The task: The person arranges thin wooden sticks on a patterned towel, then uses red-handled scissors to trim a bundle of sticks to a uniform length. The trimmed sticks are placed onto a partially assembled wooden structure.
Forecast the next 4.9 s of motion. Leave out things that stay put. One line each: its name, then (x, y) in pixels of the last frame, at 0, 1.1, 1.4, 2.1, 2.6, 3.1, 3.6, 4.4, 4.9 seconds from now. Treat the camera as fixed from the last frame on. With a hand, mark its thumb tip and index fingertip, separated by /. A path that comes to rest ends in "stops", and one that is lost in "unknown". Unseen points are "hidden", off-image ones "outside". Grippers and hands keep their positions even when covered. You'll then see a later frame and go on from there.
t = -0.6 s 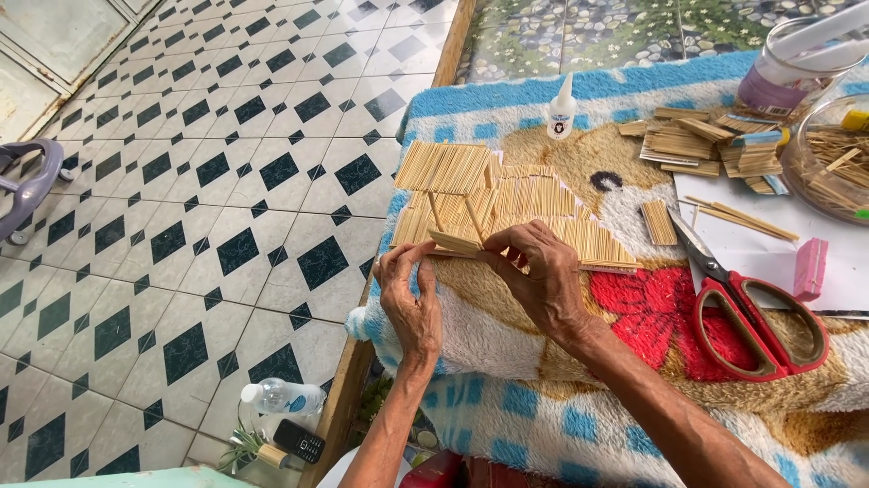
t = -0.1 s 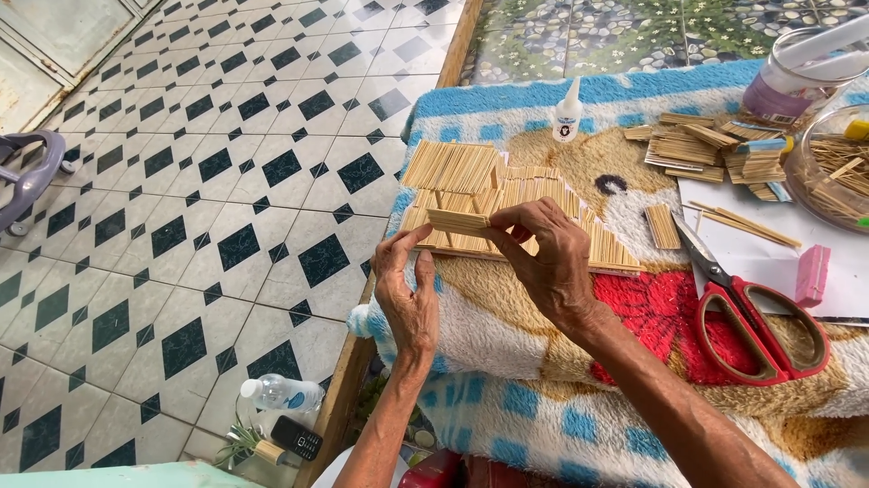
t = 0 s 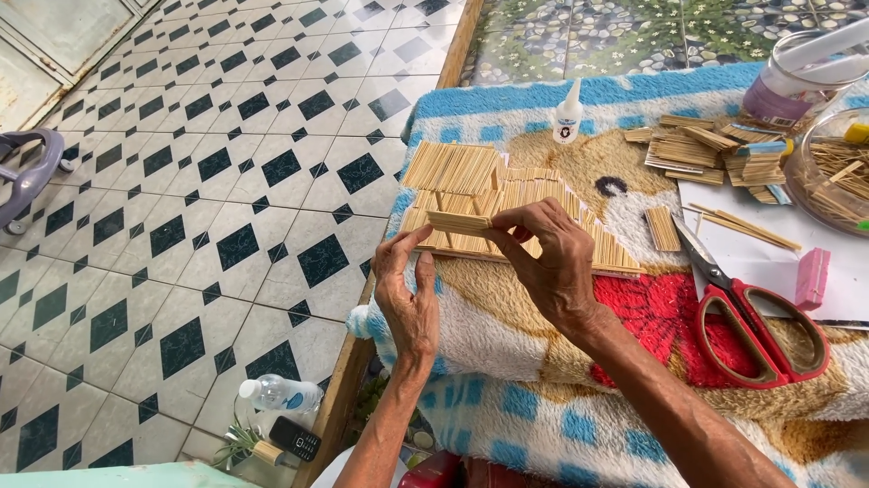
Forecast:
small rectangular panel of wooden sticks: (460, 224) (464, 253) (464, 238) (465, 247) (467, 245) (469, 245) (467, 246) stops
left hand: (420, 250)/(429, 227) (437, 285)/(436, 268) (428, 268)/(433, 250) (432, 269)/(439, 249) (442, 274)/(442, 249) (446, 274)/(444, 250) (444, 275)/(444, 251) (435, 271)/(440, 262) (436, 270)/(442, 257)
right hand: (485, 230)/(494, 227) (488, 261)/(499, 249) (484, 248)/(498, 240) (488, 250)/(498, 245) (487, 250)/(499, 245) (490, 248)/(500, 242) (491, 250)/(499, 246) (489, 248)/(493, 250) (491, 250)/(492, 248)

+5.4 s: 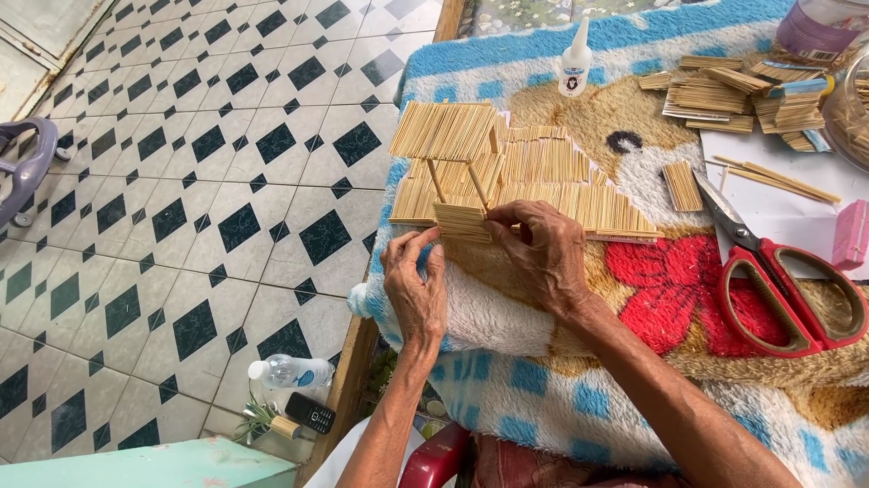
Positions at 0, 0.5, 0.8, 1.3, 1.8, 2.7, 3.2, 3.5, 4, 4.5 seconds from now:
left hand: (434, 245)/(438, 231) (435, 244)/(437, 228) (435, 244)/(438, 230) (435, 243)/(438, 228) (443, 243)/(438, 225) (443, 246)/(440, 227) (440, 246)/(440, 227) (437, 245)/(440, 229) (417, 245)/(422, 240) (415, 255)/(415, 241)
right hand: (489, 222)/(490, 221) (490, 220)/(490, 218) (490, 220)/(490, 218) (489, 219)/(490, 216) (489, 215)/(492, 212) (492, 224)/(499, 215) (493, 222)/(499, 215) (491, 222)/(499, 216) (494, 220)/(511, 216) (557, 349)/(565, 334)

